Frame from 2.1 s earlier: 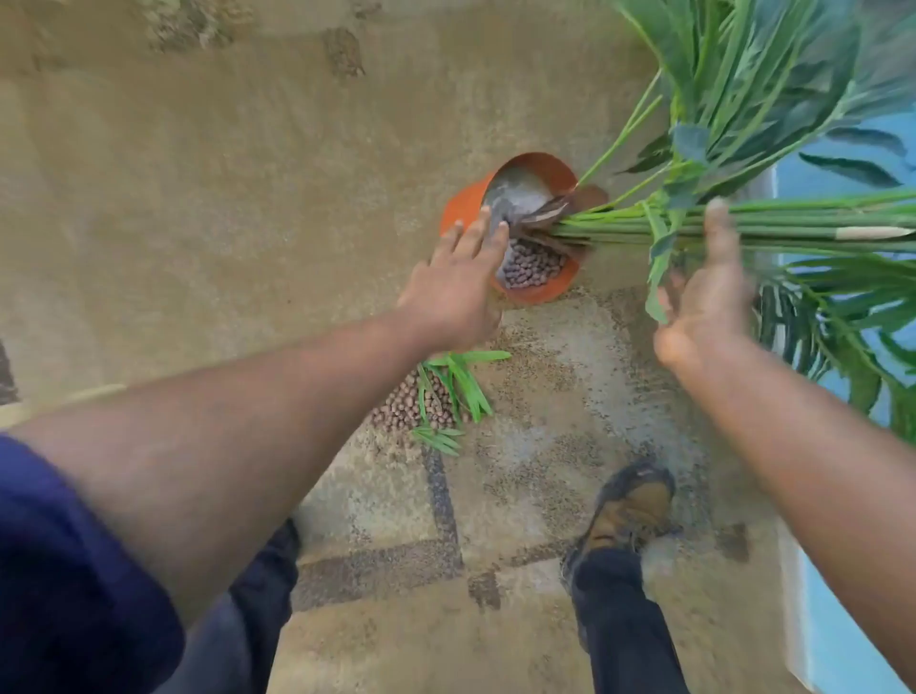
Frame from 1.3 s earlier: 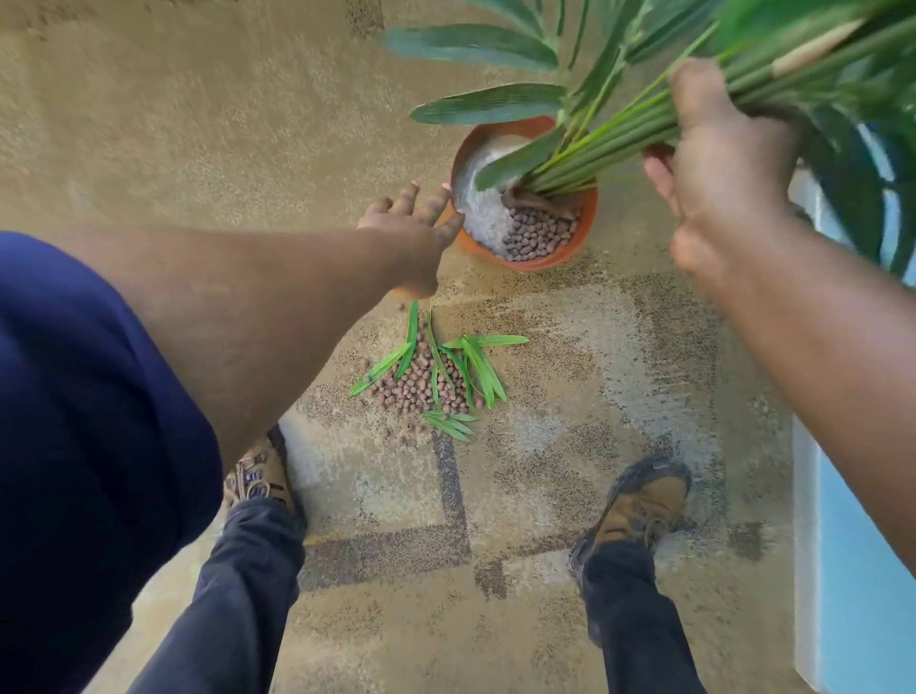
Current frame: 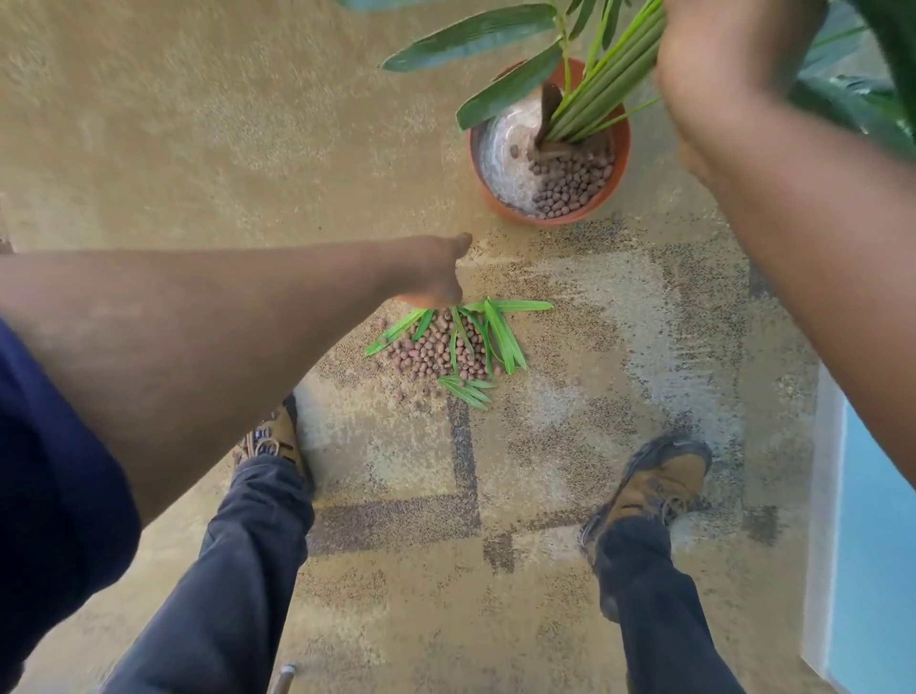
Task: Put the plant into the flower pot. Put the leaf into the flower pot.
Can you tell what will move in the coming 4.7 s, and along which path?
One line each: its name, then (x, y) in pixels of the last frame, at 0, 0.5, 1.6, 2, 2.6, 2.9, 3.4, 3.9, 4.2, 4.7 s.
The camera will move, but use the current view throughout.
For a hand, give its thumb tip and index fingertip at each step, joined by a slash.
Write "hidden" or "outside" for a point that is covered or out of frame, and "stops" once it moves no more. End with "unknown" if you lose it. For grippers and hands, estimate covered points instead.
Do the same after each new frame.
green plant in orange pot: (580, 117) (564, 129) stops
light green leaf: (395, 332) (395, 332) (425, 316) (410, 359) (445, 364) (462, 373) (527, 224) (512, 190) (506, 154) (498, 152)
broad green leaf: (502, 336) (502, 336) (497, 327) (503, 341) (515, 329) (491, 323) (520, 160) (518, 142) stops
long green leaf: (518, 305) (518, 305) (518, 305) (518, 305) (518, 305) (518, 305) (518, 305) (518, 305) (518, 305) (494, 301)
left hand: (447, 296)/(463, 232) (422, 409)/(425, 390) (428, 354)/(425, 322) (423, 325)/(430, 321) (466, 357)/(469, 340) (497, 338)/(488, 354) (514, 199)/(506, 207) (506, 148)/(508, 117) (481, 169)/(502, 129) (454, 264)/(491, 205)
right hand: outside/(714, 18) (542, 290)/(561, 252) (494, 369)/(500, 359) (537, 367)/(540, 338) (514, 376)/(515, 356) (500, 371)/(501, 361) (565, 222)/(562, 217) (562, 184)/(564, 169) (568, 196)/(569, 178) (521, 311)/(517, 293)

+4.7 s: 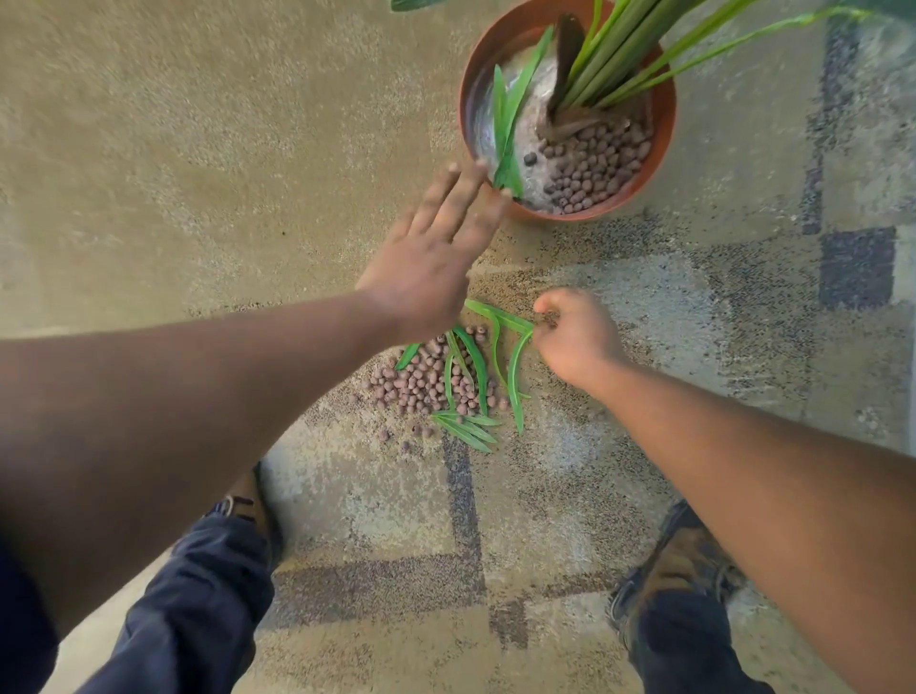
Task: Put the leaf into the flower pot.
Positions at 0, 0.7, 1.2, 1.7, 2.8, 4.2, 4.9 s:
long green leaf: (504, 318) (513, 319) (643, 185) (698, 148) (613, 139) (608, 152) (608, 152)
green leaf: (409, 355) (436, 296) (521, 172) (538, 196) (544, 99) stops
thin green leaf: (457, 352) (457, 352) (457, 352) (457, 352) (457, 352) (452, 288) (533, 98)
curved green leaf: (514, 375) (514, 375) (514, 375) (514, 375) (514, 375) (527, 326) (606, 157)
left hand: (450, 270)/(499, 189) (427, 353)/(442, 320) (498, 199)/(520, 164) (544, 147)/(537, 111) (523, 194)/(509, 152) (435, 319)/(443, 319) (506, 107)/(532, 85)
right hand: (540, 330)/(534, 307) (544, 352)/(541, 366) (669, 240)/(669, 253) (687, 231)/(680, 224) (585, 196)/(591, 169) (544, 367)/(527, 359) (616, 166)/(620, 126)

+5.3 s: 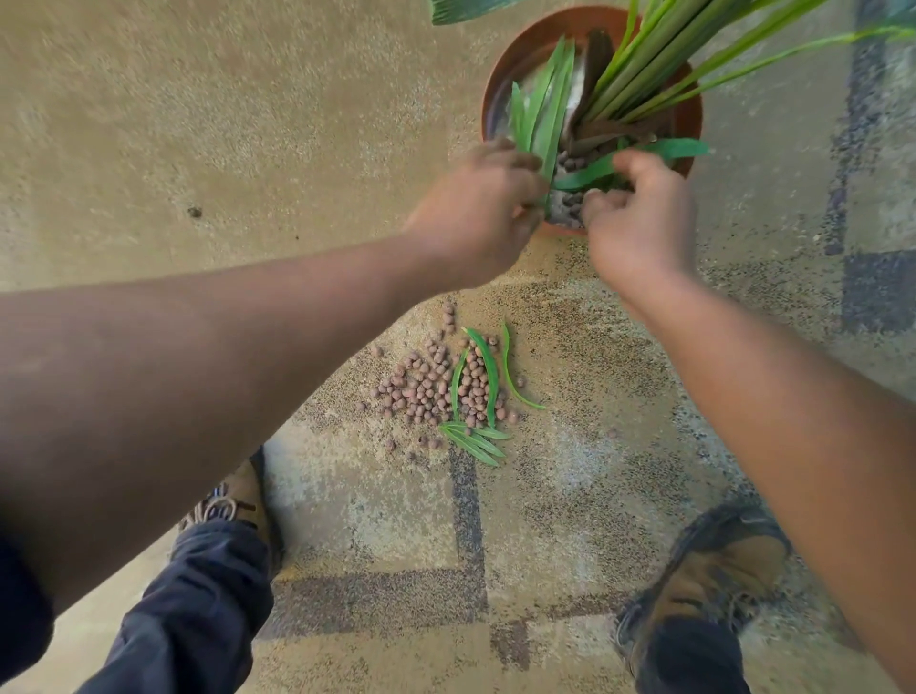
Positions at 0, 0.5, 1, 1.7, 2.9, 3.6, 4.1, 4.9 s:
curved green leaf: (623, 160) (568, 167) (553, 167) stops
yellow-green leaf: (508, 372) (508, 372) (508, 372) (499, 367) (503, 353) (496, 340) (555, 292) (639, 194)
dark green leaf: (490, 369) (490, 369) (490, 369) (490, 369) (490, 369) (484, 348) (575, 305) (640, 205)
small narrow green leaf: (457, 384) (457, 384) (457, 384) (457, 384) (457, 384) (463, 360) (486, 272) (510, 105)
single clay granule: (195, 213) (195, 213) (195, 213) (195, 213) (408, 317) hidden hidden hidden
left hand: (536, 217)/(544, 177) (521, 271)/(526, 167) (453, 282)/(489, 189) (266, 276)/(216, 223) (413, 360)/(444, 338) (453, 398)/(466, 372) (476, 304)/(479, 293) (526, 173)/(538, 152)
right hand: (587, 190)/(603, 156) (584, 189)/(581, 157) (558, 200)/(575, 149) (503, 352)/(497, 341) (500, 372)/(506, 347) (492, 379)/(486, 363) (548, 322)/(548, 304) (645, 182)/(657, 109)

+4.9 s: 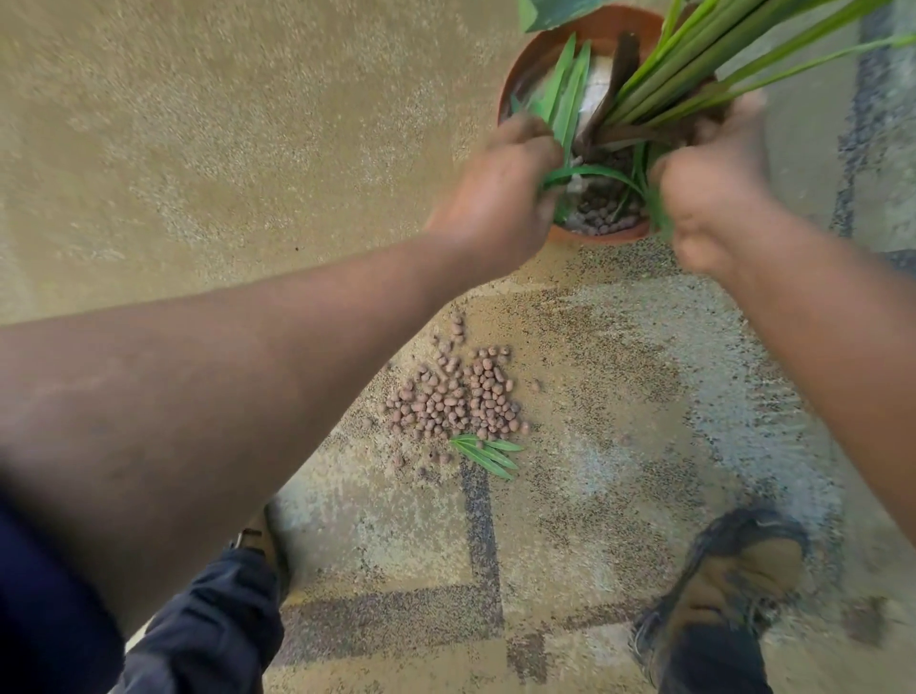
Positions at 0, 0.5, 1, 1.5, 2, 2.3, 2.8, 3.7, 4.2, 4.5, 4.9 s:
yellow-green leaf: (655, 200) (639, 166) (630, 178) stops
dark green leaf: (658, 212) (641, 170) (624, 192) hidden hidden hidden hidden hidden hidden hidden hidden
small narrow green leaf: (530, 112) (518, 127) (518, 127) hidden hidden hidden hidden hidden hidden hidden hidden
green leaf sprig: (485, 455) (485, 455) (485, 455) (475, 453) (478, 452) (470, 453) (474, 455) (510, 282) (550, 140) (545, 132) (535, 161)
left hand: (546, 183)/(557, 160) (527, 211)/(528, 214) (528, 208)/(528, 206) (454, 417)/(463, 421) (458, 447)/(450, 464) (453, 443)/(451, 454) (454, 441)/(457, 441) (519, 234)/(502, 230) (521, 226)/(533, 165) (521, 257)/(531, 159) (481, 258)/(511, 200)
right hand: (667, 189)/(678, 113) (627, 205)/(655, 164) (650, 182)/(641, 171) (498, 469)/(499, 464) (505, 475)/(499, 460) (500, 473)/(490, 464) (480, 482)/(489, 457) (528, 282)/(525, 274) (570, 184)/(582, 124) (556, 224)/(553, 177) (542, 273)/(534, 256)

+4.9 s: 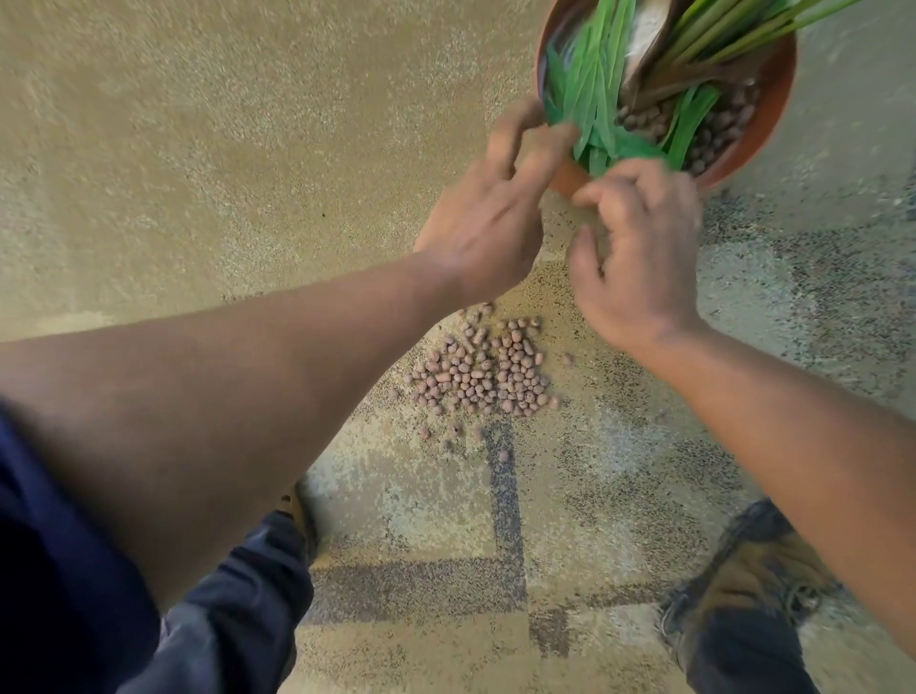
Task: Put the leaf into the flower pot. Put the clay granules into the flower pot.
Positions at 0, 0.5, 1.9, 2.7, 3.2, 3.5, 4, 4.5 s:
left hand: (515, 218)/(550, 153) (442, 377)/(426, 341) (432, 377)/(445, 383) (585, 145)/(592, 119) (456, 333)/(467, 279) (457, 347)/(475, 319) (458, 342)/(475, 336) (451, 351)/(463, 349)
right hand: (581, 233)/(572, 216) (523, 412)/(540, 364) (546, 377)/(547, 359) (668, 140)/(694, 126) (532, 364)/(540, 317) (514, 363)/(513, 334) (538, 378)/(527, 370) (550, 344)/(552, 317)

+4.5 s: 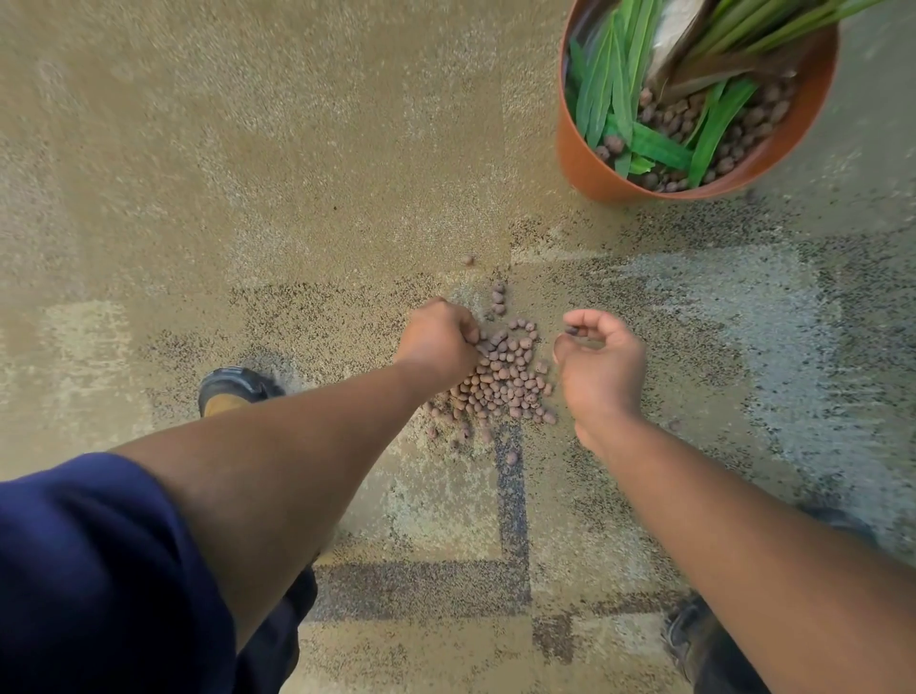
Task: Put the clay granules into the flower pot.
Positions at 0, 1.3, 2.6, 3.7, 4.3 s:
left hand: (461, 350)/(474, 348) (579, 164)/(588, 146) (508, 326)/(518, 309) (507, 335)/(514, 341) (555, 276)/(554, 271)
right hand: (563, 345)/(567, 317) (676, 212)/(689, 170) (528, 352)/(545, 320) (524, 375)/(527, 373) (590, 299)/(606, 281)

